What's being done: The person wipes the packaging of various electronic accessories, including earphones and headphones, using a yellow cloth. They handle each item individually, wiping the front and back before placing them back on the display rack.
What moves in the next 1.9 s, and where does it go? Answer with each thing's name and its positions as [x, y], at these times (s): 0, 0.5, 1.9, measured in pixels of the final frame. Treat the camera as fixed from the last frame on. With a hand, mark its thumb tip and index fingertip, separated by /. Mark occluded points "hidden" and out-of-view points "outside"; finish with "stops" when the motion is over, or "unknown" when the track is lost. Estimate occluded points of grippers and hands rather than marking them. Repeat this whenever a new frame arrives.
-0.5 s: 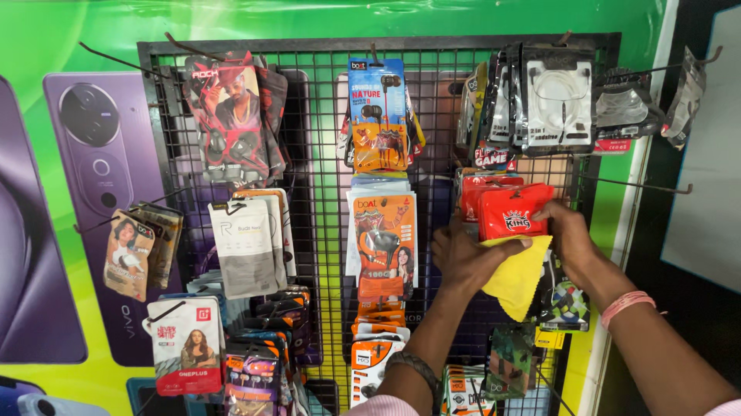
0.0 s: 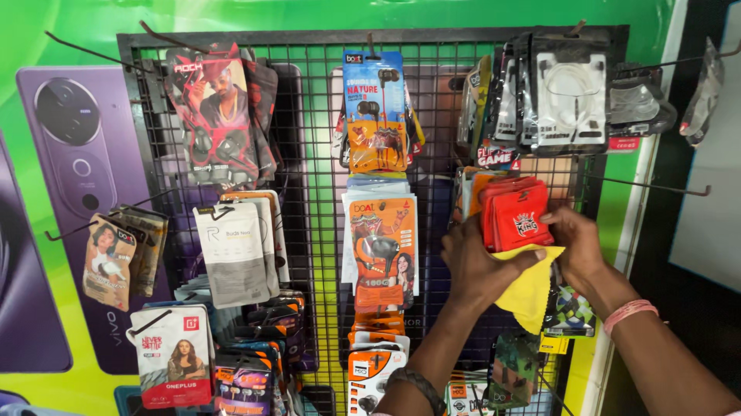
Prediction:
left hand: [543, 259]/[497, 216] [536, 248]/[523, 219] [523, 232]/[510, 231]
right hand: [551, 217]/[533, 213] [560, 217]/[542, 208] [547, 228]/[526, 238]

